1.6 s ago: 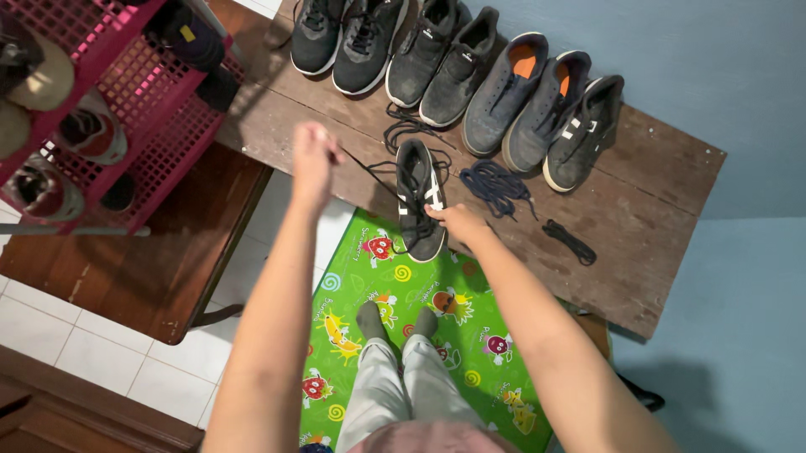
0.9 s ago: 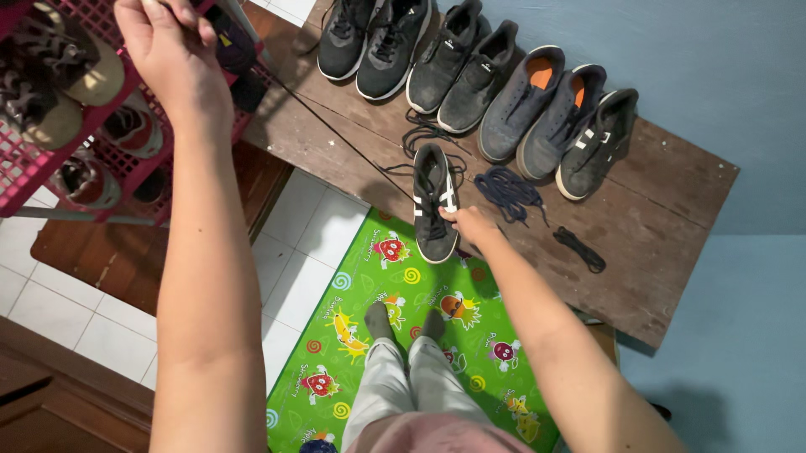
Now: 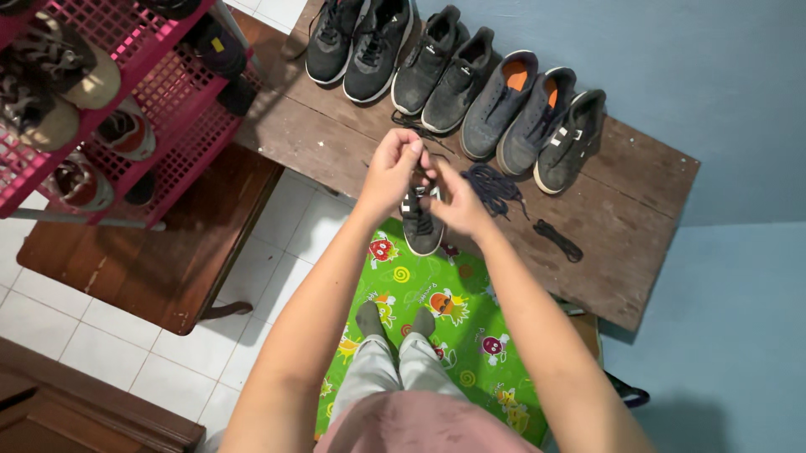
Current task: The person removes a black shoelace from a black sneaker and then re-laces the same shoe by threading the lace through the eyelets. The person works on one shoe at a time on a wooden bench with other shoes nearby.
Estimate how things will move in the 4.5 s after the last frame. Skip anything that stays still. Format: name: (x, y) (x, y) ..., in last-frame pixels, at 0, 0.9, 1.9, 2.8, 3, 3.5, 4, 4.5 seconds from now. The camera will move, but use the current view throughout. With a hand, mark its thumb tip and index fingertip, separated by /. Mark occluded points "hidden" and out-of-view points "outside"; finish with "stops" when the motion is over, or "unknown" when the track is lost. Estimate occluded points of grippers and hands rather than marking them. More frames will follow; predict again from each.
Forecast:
black sneaker with white stripes: (422, 211) (425, 194) (425, 186) (426, 189) (428, 189) (430, 195) (429, 192) (436, 188)
black shoelace: (418, 176) (413, 220) (420, 211) (424, 211) (425, 209) (467, 196) (551, 183) (479, 200)
left hand: (415, 141)/(416, 143) (399, 218)/(397, 219) (411, 209)/(413, 207) (411, 202)/(419, 196) (411, 200)/(419, 197) (407, 205)/(417, 199) (406, 201)/(415, 197) (442, 204)/(438, 164)
right hand: (423, 204)/(426, 164) (427, 213)/(427, 211) (424, 211)/(423, 206) (428, 209)/(428, 210) (432, 208)/(433, 209) (519, 176)/(518, 173) (733, 141)/(717, 138) (560, 160)/(552, 159)

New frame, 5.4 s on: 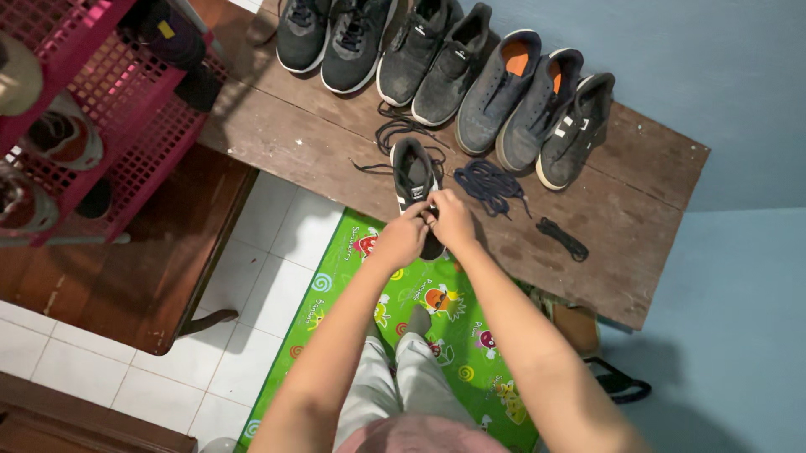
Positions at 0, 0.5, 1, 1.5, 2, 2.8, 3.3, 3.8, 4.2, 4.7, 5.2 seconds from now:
black shoelace: (426, 214) (421, 214) (418, 216) (418, 215) (420, 211) (418, 211) (418, 212) (421, 216) (425, 214) (463, 196) (543, 187)
left hand: (426, 227)/(423, 225) (414, 223)/(410, 223) (414, 215)/(409, 218) (406, 219)/(411, 215) (414, 218)/(411, 218) (413, 216)/(411, 214) (409, 213)/(414, 212) (414, 214)/(412, 214) (419, 218)/(412, 211) (409, 232)/(411, 208) (405, 231)/(415, 213)
right hand: (427, 214)/(431, 202) (433, 209)/(427, 205) (418, 218)/(423, 209) (425, 209)/(426, 207) (426, 209)/(425, 207) (423, 209)/(423, 205) (420, 205)/(421, 203) (421, 206)/(424, 207) (429, 202)/(428, 204) (561, 167)/(544, 169) (716, 135)/(714, 136)

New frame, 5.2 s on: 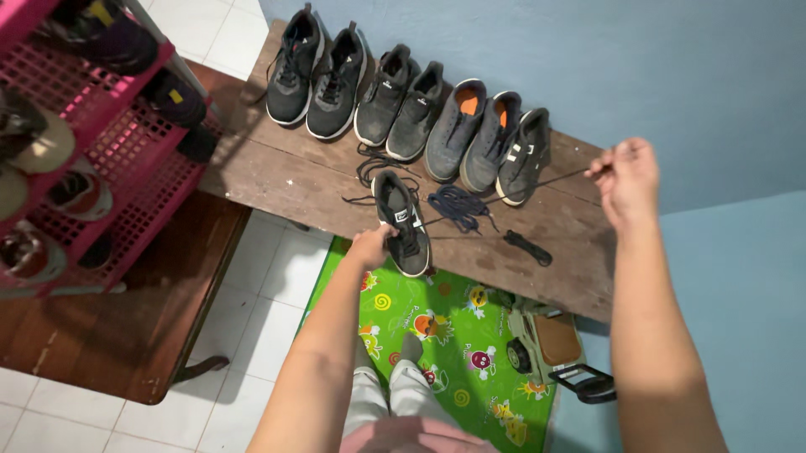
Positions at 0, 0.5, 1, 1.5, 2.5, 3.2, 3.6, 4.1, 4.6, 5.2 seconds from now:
black shoelace: (497, 199) (473, 231) (491, 238) (484, 226) (422, 222) (409, 222) (406, 220) (408, 220) (356, 216) (360, 229)
left hand: (385, 252)/(393, 235) (372, 236)/(372, 222) (388, 231)/(388, 216) (395, 264)/(391, 253) (402, 223)/(399, 222) (403, 223)/(402, 225) (403, 220)/(401, 220) (404, 219)/(403, 219) (293, 217)/(297, 215) (253, 208)/(259, 209)
right hand: (621, 144)/(621, 146) (542, 206)/(537, 191) (540, 202)/(533, 188) (544, 157)/(536, 147) (433, 217)/(432, 214) (414, 215)/(417, 214) (413, 217)/(413, 213) (413, 214)/(403, 206) (416, 212)/(413, 211) (411, 214)/(406, 207)

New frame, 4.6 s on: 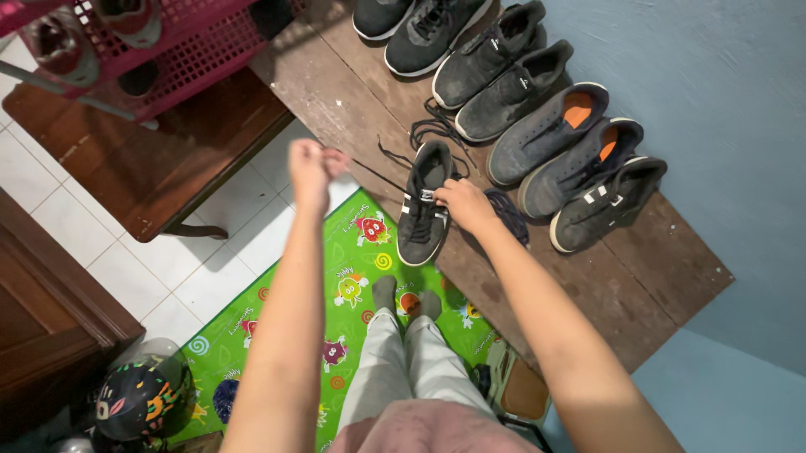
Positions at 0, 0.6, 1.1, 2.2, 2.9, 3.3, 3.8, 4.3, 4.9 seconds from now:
black shoelace: (378, 176) (375, 195) (430, 181) (422, 211) stops
left hand: (313, 145)/(318, 145) (274, 118)/(280, 122) (426, 176)/(430, 169) (413, 211)/(410, 199) (417, 210)/(413, 206) (416, 209)/(418, 206) (417, 210)/(416, 210) stops
right hand: (440, 204)/(438, 201) (434, 204)/(433, 194) (450, 182)/(441, 176) (430, 200)/(429, 197) (438, 210)/(436, 206) (436, 215)/(438, 208) (435, 213)/(433, 211) (438, 210)/(435, 212) (431, 211)/(432, 207)

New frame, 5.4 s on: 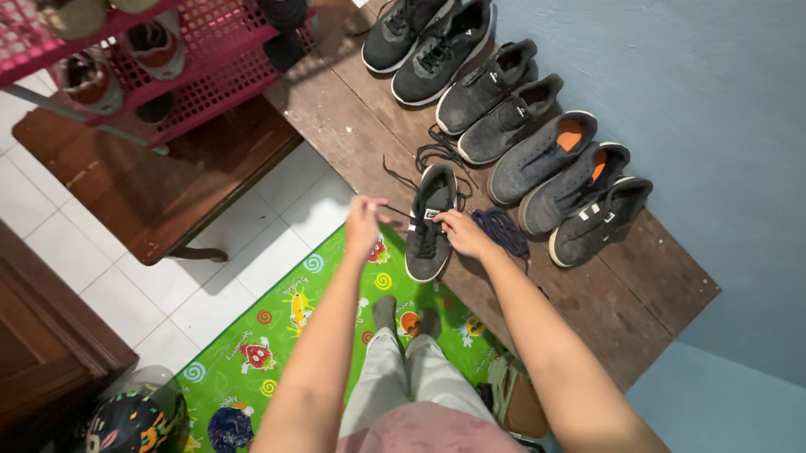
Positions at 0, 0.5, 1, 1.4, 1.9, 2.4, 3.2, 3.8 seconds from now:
black sneaker with white stripes: (431, 223) (426, 221) (438, 257) (438, 257) (442, 271) (437, 251) (440, 225) (440, 221)
black shoelace: (403, 215) (350, 203) (419, 217) (440, 233) (421, 258) (396, 285) (424, 236) (431, 231)
left hand: (371, 203)/(372, 201) (255, 171)/(259, 169) (409, 180)/(411, 178) (436, 193)/(437, 194) (400, 208)/(399, 207) (374, 259)/(370, 253) (413, 231)/(412, 225) (425, 220)/(420, 214)
right hand: (446, 227)/(436, 221) (448, 236)/(432, 222) (424, 224)/(416, 198) (455, 256)/(448, 242) (458, 276)/(450, 263) (439, 276)/(429, 269) (439, 225)/(441, 226) (439, 223)/(437, 218)

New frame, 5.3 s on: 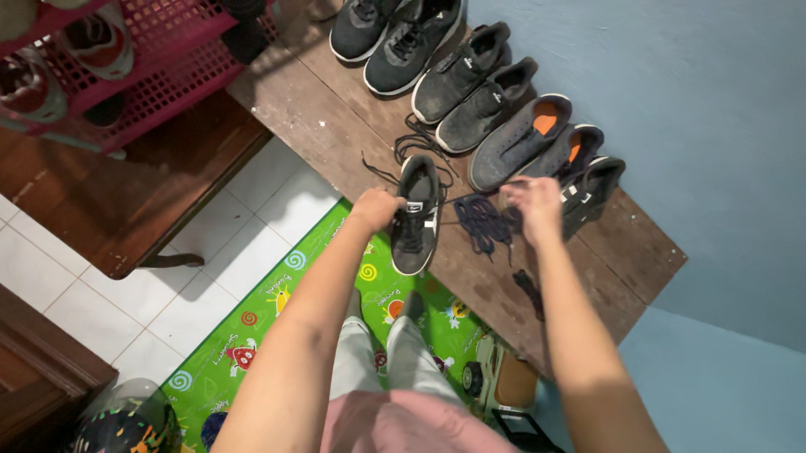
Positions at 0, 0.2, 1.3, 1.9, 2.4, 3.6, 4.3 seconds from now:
black sneaker with white stripes: (416, 215) (416, 219) (411, 219) (404, 215) (405, 221) (423, 243) (415, 227)
black shoelace: (460, 198) (489, 199) (406, 233) (402, 231) (408, 224) (472, 223) (416, 220)
left hand: (391, 216)/(400, 209) (389, 219)/(401, 213) (395, 234)/(391, 222) (398, 230)/(397, 226) (392, 236)/(393, 218) (434, 232)/(438, 194) (413, 215)/(410, 211)
right hand: (534, 181)/(532, 181) (582, 180)/(576, 179) (415, 233)/(415, 225) (404, 225)/(405, 220) (420, 195)/(415, 204) (507, 200)/(497, 201) (421, 225)/(417, 216)

